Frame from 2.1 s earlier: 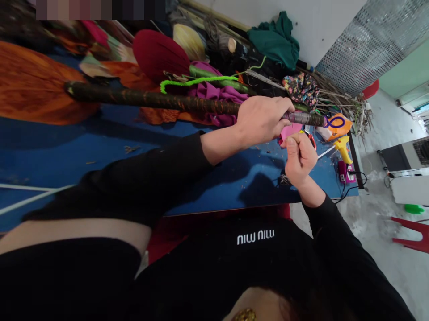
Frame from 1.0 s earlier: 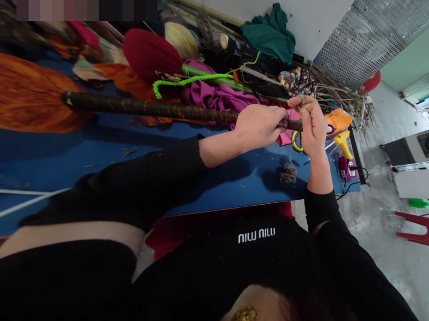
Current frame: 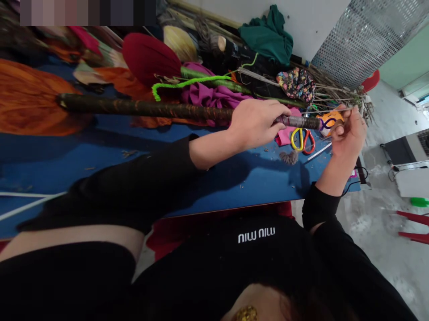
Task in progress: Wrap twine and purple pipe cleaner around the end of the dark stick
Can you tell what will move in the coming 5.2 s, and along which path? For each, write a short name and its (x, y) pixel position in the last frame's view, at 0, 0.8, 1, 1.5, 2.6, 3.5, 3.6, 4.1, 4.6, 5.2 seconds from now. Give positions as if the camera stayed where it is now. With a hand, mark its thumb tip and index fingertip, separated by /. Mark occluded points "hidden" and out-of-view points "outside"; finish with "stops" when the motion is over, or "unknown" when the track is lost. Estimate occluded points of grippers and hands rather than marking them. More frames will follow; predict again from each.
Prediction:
dark stick with orange fabric head and purple loop: (160, 109) (147, 93) (150, 96) (157, 102) (164, 109) (150, 97) (147, 95) (143, 90) (148, 94) (154, 94)
bundle of grey-brown twine: (289, 158) (294, 167) (293, 169) hidden (302, 163) (295, 146) (295, 146) (292, 146) hidden hidden
left hand: (280, 123)/(287, 117) (282, 102)/(293, 94) (281, 105)/(291, 98) (285, 115)/(287, 106) (278, 122)/(282, 113) (278, 110)/(287, 100) (278, 106)/(288, 97) (278, 96)/(290, 85) (280, 103)/(288, 96) (279, 110)/(287, 103)
right hand: (354, 106)/(341, 117) (288, 117)/(282, 124) (302, 131)/(289, 133) (292, 133)/(280, 145) (296, 79)/(288, 97) (343, 79)/(337, 94) unknown

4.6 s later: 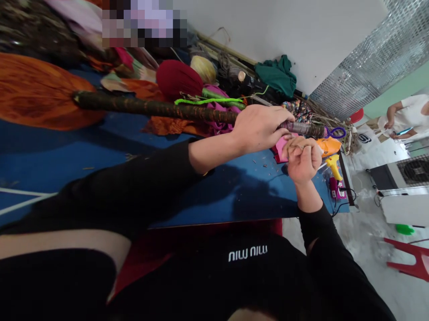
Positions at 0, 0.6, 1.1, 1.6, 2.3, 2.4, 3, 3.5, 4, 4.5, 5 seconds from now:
dark stick with orange fabric head and purple loop: (171, 110) (176, 110) (178, 112) (180, 115) (177, 119) (177, 119) (178, 113) (177, 107) (176, 107) (179, 112) (184, 115)
bundle of grey-brown twine: hidden hidden hidden (293, 167) (291, 167) (291, 166) (280, 162) (285, 161) stops
left hand: (283, 128)/(290, 122) (281, 132)/(288, 128) (281, 135)/(286, 130) (278, 138)/(283, 132) (280, 139)/(286, 134) (282, 139)/(285, 137) (279, 135)/(288, 130) (281, 129)/(292, 123) (282, 128)/(292, 123) (283, 136)/(288, 130) (282, 140)/(287, 134)
right hand: (305, 146)/(291, 154) (290, 151)/(281, 158) (278, 155)/(272, 166) (315, 140)/(301, 146) (296, 134)/(288, 135) (295, 133)/(288, 137) (345, 127)/(338, 137) (288, 141)/(282, 142) (303, 149)/(289, 153) (298, 147)/(285, 160) (313, 140)/(299, 143)

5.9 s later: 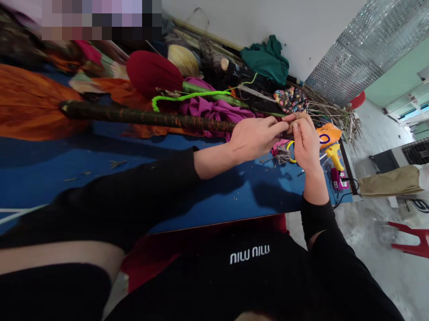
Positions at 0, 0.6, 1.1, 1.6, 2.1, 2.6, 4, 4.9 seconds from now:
dark stick with orange fabric head and purple loop: (162, 119) (160, 114) (158, 107) (157, 105) (163, 109) (167, 113) (163, 117) (168, 107)
bundle of grey-brown twine: (282, 155) (277, 154) (284, 158) (280, 160) (279, 162) (280, 160) (280, 155) (278, 145)
left hand: (276, 134)/(283, 128) (276, 133)/(284, 126) (277, 123)/(287, 117) (277, 118)/(288, 112) (280, 126)/(284, 118) (279, 131)/(284, 125) (281, 133)/(286, 128) (277, 124)/(288, 115)
right hand: (296, 123)/(286, 130) (344, 116)/(332, 128) (297, 125)/(297, 126) (285, 142)/(280, 143) (301, 138)/(288, 151) (307, 142)/(294, 149) (329, 127)/(320, 139) (284, 133)/(282, 141)

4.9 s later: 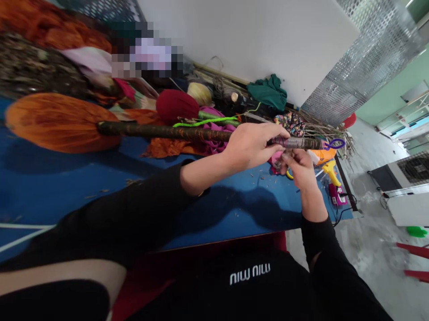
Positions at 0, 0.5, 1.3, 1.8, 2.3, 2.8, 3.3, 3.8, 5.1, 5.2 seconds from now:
bundle of grey-brown twine: (278, 162) (276, 164) (276, 165) (279, 166) (280, 165) (278, 187) (283, 187) stops
left hand: (276, 144)/(286, 136) (274, 144)/(284, 138) (276, 150)/(284, 144) (274, 154)/(282, 148) (276, 154)/(284, 149) (276, 151)/(287, 145) (277, 143)/(288, 137) (277, 144)/(286, 139) (277, 155)/(281, 148) (277, 155)/(282, 148)
right hand: (282, 152)/(281, 158) (297, 163)/(284, 169) (285, 167)/(275, 169) (298, 148)/(290, 155) (296, 148)/(291, 156) (327, 136)/(322, 145) (282, 150)/(279, 154) (295, 166)/(282, 170) (297, 147)/(289, 154) (294, 148)/(287, 154)

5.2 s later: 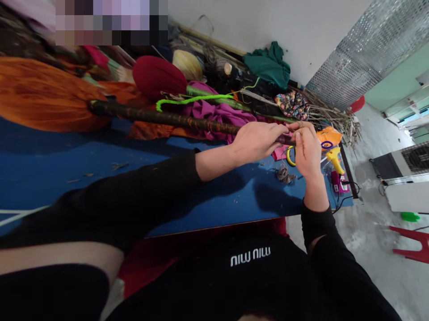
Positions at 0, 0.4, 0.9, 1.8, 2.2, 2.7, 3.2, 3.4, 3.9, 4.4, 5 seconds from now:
dark stick with orange fabric head and purple loop: (178, 119) (176, 117) (182, 113) (182, 109) (180, 113) (181, 115) (184, 122) (185, 123) (184, 127) (193, 119) (198, 114)
bundle of grey-brown twine: (285, 176) (284, 175) (293, 167) (289, 168) (291, 169) (292, 169) (293, 168) (293, 169) (292, 171) (299, 158) (287, 150)
left hand: (279, 141)/(284, 133) (281, 138)/(289, 131) (281, 136)/(292, 129) (280, 128)/(291, 122) (283, 132)/(289, 125) (279, 135)/(285, 129) (278, 144)/(281, 138) (277, 146)/(279, 141) (277, 146)/(282, 140) (278, 140)/(285, 134) (279, 131)/(288, 123)
right hand: (298, 133)/(290, 139) (319, 133)/(310, 143) (332, 123)/(329, 133) (290, 156)/(281, 154) (295, 152)/(283, 159) (296, 153)/(285, 153) (303, 140)/(290, 143) (298, 137)/(288, 143) (291, 134)/(285, 140) (354, 129)/(343, 134) (281, 142)/(276, 148)

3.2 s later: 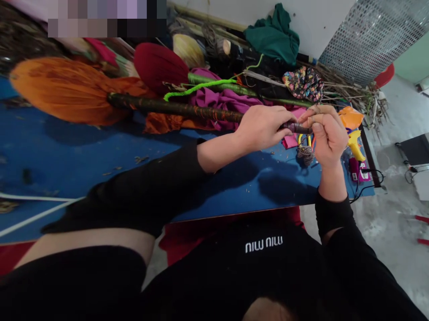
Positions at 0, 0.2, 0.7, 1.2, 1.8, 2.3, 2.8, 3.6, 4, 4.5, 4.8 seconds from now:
dark stick with orange fabric head and purple loop: (191, 111) (192, 113) (192, 117) (197, 108) (200, 101) (198, 103) (197, 105) (198, 111) (197, 113) (197, 108) (197, 103)
bundle of grey-brown twine: (304, 156) (305, 157) (304, 160) (312, 145) (298, 136) hidden hidden (315, 150) (317, 148) (320, 146) (318, 150)
left hand: (288, 130)/(292, 124) (288, 132)/(289, 127) (287, 133)/(293, 126) (287, 125)/(296, 118) (288, 115)/(298, 105) (286, 119)/(298, 109) (285, 124)/(298, 116) (285, 131)/(294, 127) (284, 133)/(297, 122) (286, 125)/(295, 119) (286, 123)/(298, 115)
right hand: (315, 123)/(301, 128) (310, 119)/(299, 128) (302, 117)/(296, 125) (380, 107)/(366, 114) (290, 127)/(286, 134) (313, 140)/(294, 149) (284, 150)/(279, 162) (322, 118)/(304, 121) (310, 119)/(299, 124) (368, 114)/(355, 127) (358, 111)/(352, 118)

